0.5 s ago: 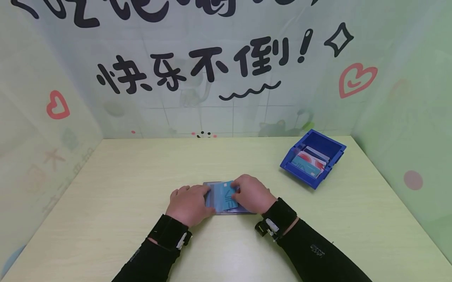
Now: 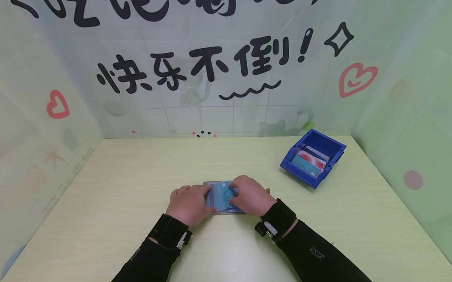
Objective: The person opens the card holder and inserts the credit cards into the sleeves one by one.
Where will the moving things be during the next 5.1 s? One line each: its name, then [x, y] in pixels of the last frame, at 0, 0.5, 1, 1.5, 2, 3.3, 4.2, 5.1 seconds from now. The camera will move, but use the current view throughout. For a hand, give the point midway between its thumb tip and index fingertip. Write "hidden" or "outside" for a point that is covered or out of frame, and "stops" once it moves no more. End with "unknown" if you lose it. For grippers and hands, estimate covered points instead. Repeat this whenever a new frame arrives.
right hand: [226, 193] [223, 192] [221, 193] [220, 194] [219, 194] [271, 155] [297, 159] unknown

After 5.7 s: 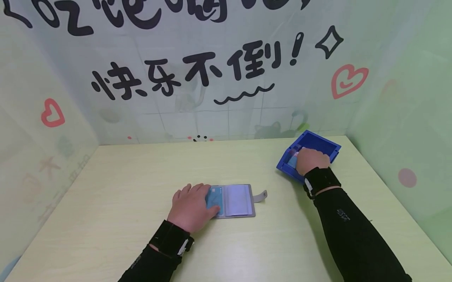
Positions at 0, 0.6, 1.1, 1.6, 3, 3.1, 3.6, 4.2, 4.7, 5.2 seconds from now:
teal credit card: hidden [293, 162] [294, 161] [295, 160] [282, 156] [274, 160] [236, 182] [223, 189] [221, 197] [223, 197]
left hand: [212, 195] [212, 195] [213, 195] [213, 195] [213, 193] [214, 193] [223, 183] [215, 182] [213, 189] [216, 190]

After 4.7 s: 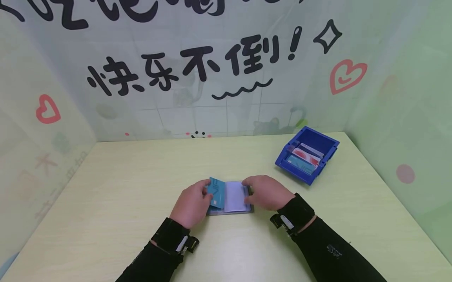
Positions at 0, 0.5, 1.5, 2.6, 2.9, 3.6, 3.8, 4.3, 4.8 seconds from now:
teal credit card: [217, 193] [219, 194] [223, 194] [233, 194] [235, 195] [235, 196] [235, 196] [234, 195] [231, 194]
left hand: [209, 186] [212, 187] [216, 188] [225, 193] [227, 193] [223, 193] [213, 191] [209, 195] [211, 197]

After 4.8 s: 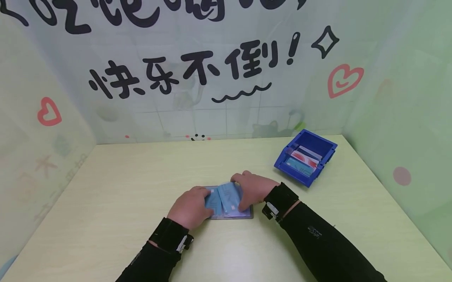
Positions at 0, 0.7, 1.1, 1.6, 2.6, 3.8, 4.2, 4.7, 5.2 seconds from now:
teal credit card: [230, 197] [233, 197] [229, 196] [226, 193] [216, 201] hidden hidden hidden hidden
right hand: [231, 194] [230, 185] [223, 180] [219, 183] [214, 199] [220, 204] [227, 189] [269, 159] [284, 159]

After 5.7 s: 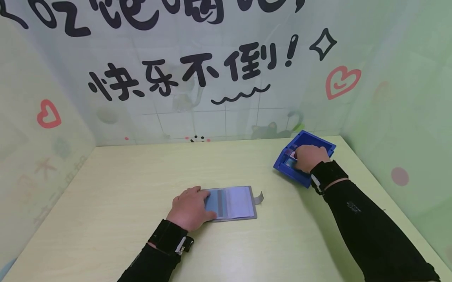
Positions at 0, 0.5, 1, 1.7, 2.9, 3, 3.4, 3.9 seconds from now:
teal credit card: [291, 163] [291, 162] [291, 162] [292, 161] [297, 159] [299, 156] [293, 154] [254, 177]
right hand: [291, 164] [294, 162] [294, 161] [295, 158] [295, 151] [296, 149] [291, 147] [255, 167]

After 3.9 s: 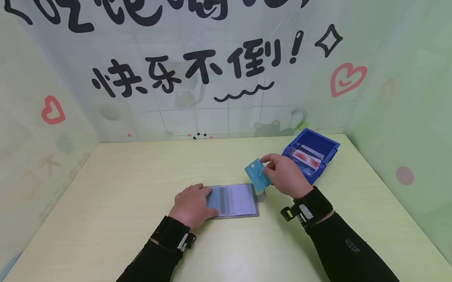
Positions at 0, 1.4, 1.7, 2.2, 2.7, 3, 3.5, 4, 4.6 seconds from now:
teal credit card: [258, 175] [236, 194] [234, 195] [230, 196] [227, 198] [225, 199] [223, 200] [220, 201] [218, 201]
right hand: [258, 165] [235, 183] [234, 184] [231, 186] [229, 189] [228, 191] [226, 192] [224, 194] [222, 198]

